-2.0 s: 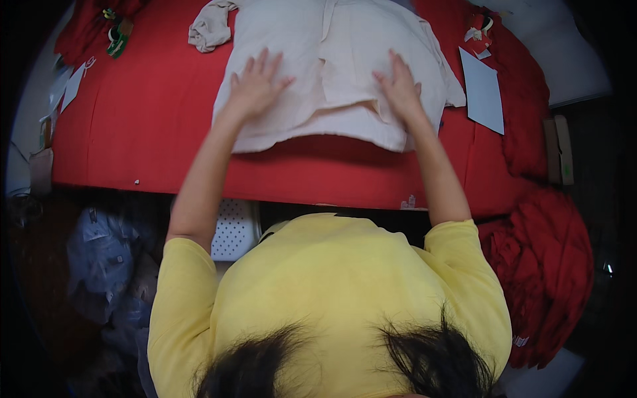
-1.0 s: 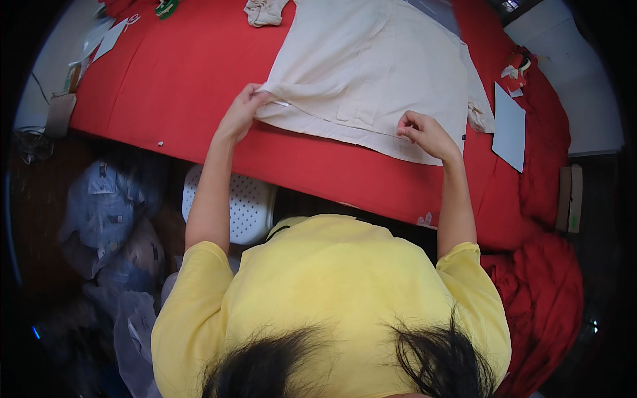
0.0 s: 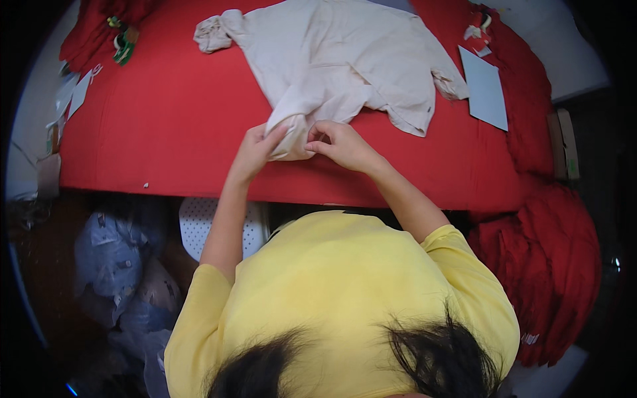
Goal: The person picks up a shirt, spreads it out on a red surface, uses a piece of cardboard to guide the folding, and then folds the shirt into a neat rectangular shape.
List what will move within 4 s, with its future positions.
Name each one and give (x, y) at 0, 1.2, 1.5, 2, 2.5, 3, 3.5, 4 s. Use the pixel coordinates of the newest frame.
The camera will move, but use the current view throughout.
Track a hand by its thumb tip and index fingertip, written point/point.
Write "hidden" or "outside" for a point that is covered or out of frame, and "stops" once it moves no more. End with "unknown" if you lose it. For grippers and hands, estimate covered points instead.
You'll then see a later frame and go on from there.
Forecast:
cream button-up shirt: (338, 62) (342, 88) (350, 89) (341, 83) (359, 74) (344, 77) (342, 89) (338, 107)
left hand: (282, 126)/(291, 125) (417, 152)/(426, 130) (415, 155)/(425, 132) (233, 132)/(225, 135) outside (212, 131)/(214, 118) (212, 136)/(215, 126) (175, 79)/(180, 89)
right hand: (312, 142)/(316, 132) (434, 127)/(431, 131) (434, 125)/(430, 130) (421, 119)/(424, 121) (464, 37)/(469, 22) (448, 147)/(439, 132) (450, 151)/(445, 139) (478, 96)/(479, 106)

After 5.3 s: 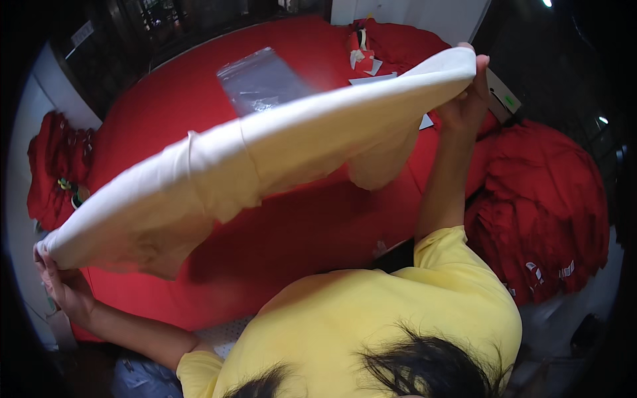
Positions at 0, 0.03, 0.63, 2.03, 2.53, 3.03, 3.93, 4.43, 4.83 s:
cream button-up shirt: (264, 154) (266, 157) (264, 149) (277, 182) (277, 179) (277, 181) (277, 195) (268, 203) (268, 200)
clear plastic bags: (261, 85) (261, 85) (261, 85) (261, 85) (261, 85) (261, 85) (261, 85) (275, 67) (293, 58)
left hand: (51, 229)/(48, 209) (49, 230)/(43, 207) (152, 228)/(152, 221) (240, 148)/(236, 140) (246, 148)/(239, 136) (228, 154)/(226, 141) (266, 188)/(241, 174) (252, 208)/(232, 197) (254, 206)/(234, 193)
right hand: (464, 49)/(448, 43) (469, 48)/(451, 38) (390, 137)/(388, 134) (296, 118)/(301, 115) (297, 116)/(301, 114) (302, 118)/(302, 109) (294, 184)/(280, 181) (270, 106)/(271, 93) (289, 87)/(291, 68)

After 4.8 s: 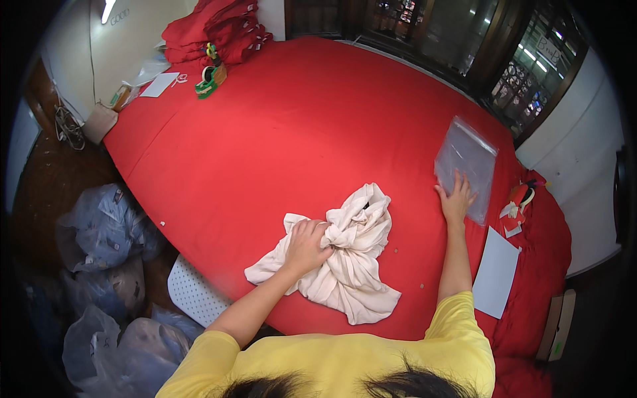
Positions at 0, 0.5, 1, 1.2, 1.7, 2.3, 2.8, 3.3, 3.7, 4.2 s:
cream button-up shirt: (343, 257) (341, 258) (344, 262) (343, 261) (342, 268) (336, 267) (343, 271) (339, 269) (340, 269) (228, 316)
left hand: (329, 248)/(327, 225) (330, 246)/(327, 223) (331, 240)/(328, 223) (329, 237)/(324, 219) (340, 235)/(329, 215) (258, 214)/(264, 208) (292, 239)/(277, 216) (290, 242)/(279, 222) (288, 261)/(285, 240) (183, 304)/(183, 304)
right hand: (441, 185)/(457, 171) (469, 205)/(485, 198) (485, 291)/(497, 295) (485, 287)/(499, 289) (377, 271)/(390, 250) (428, 264)/(428, 257) (415, 263)/(433, 248) (408, 260)/(425, 246) (413, 258)/(429, 240) (263, 341)/(255, 336)

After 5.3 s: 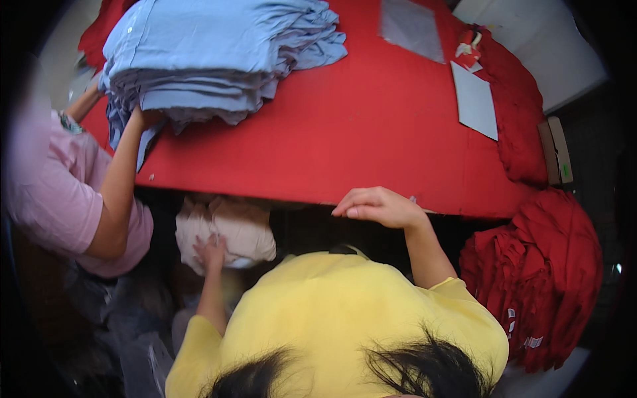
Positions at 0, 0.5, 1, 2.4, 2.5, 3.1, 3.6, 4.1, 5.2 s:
cream button-up shirt: (227, 232) (250, 299) stops
stack of light blue shirts: (214, 55) (214, 55) (214, 55) (214, 55) (214, 55) (199, 19) (206, 51) stops
light blue shirt: hidden hidden hidden hidden hidden hidden outside (193, 52) (322, 230)
left hand: (225, 241)/(211, 235) (268, 216)/(259, 205) (288, 221)/(279, 210) (212, 156)/(196, 147) (178, 129)/(164, 128) (159, 44)/(158, 55) (176, 53)/(162, 64) (164, 119)/(170, 112) (299, 177)/(276, 169)
right hand: (350, 215)/(339, 213) outside outside (290, 113)/(309, 89) (273, 83)/(300, 81) (273, 9)/(268, 12) outside (345, 153)/(341, 154) (357, 233)/(347, 225)

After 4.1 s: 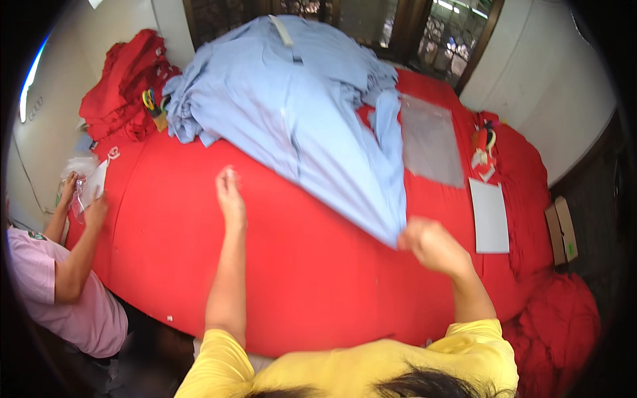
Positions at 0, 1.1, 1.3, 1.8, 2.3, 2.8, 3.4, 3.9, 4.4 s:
light blue shirt: (318, 124) (363, 311) (418, 329) (412, 334) (381, 271) (390, 287) (387, 301) (367, 259) (362, 257)
left hand: (228, 172)/(231, 167) (350, 261)/(329, 251) (375, 302)/(372, 295) (214, 259)/(231, 230) (292, 266)/(276, 248) (257, 327)/(241, 327) (229, 324)/(220, 317) (284, 207)/(271, 191) (285, 232)/(274, 212)
right hand: (411, 242)/(407, 242) (393, 313)/(384, 306) (481, 299)/(478, 294) (552, 255)/(545, 248) (441, 274)/(449, 256) (473, 312)/(483, 306) (476, 321)/(486, 309) (428, 193)/(436, 179) (472, 212)/(485, 204)

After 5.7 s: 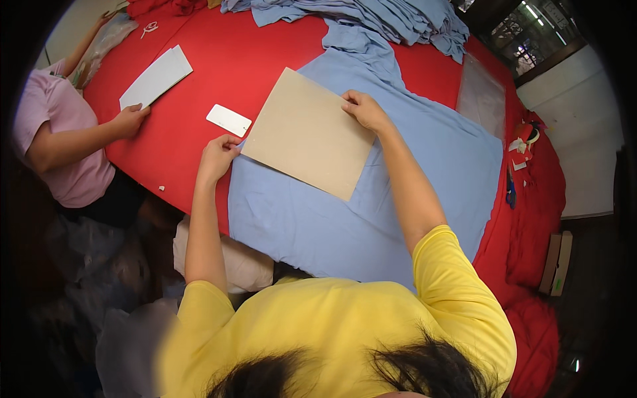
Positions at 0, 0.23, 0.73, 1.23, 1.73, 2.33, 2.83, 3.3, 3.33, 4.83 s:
white and brown cardboard sheet: (310, 133) (308, 141) (313, 137) (273, 120) stops
light blue shirt: (373, 189) (369, 187) (371, 175) (368, 183) (367, 202) (382, 217) (372, 212) (366, 213) (366, 212) (373, 210)
left hand: (237, 149)/(237, 143) (240, 145)/(238, 138) (314, 143)/(300, 112) (287, 136)/(284, 111) (286, 133)/(294, 121) (282, 131)/(297, 118) (284, 144)/(296, 124) (294, 148)/(299, 135) (293, 146)/(297, 134) (307, 132)/(298, 125)
right hand: (341, 107)/(340, 103) (339, 109)/(339, 105) (372, 78)/(376, 65) (335, 78)/(335, 59) (403, 146)/(394, 136) (475, 252)/(481, 236) (464, 207)/(479, 199) (371, 254)/(360, 242) (383, 245)/(373, 233) (436, 183)/(435, 184)

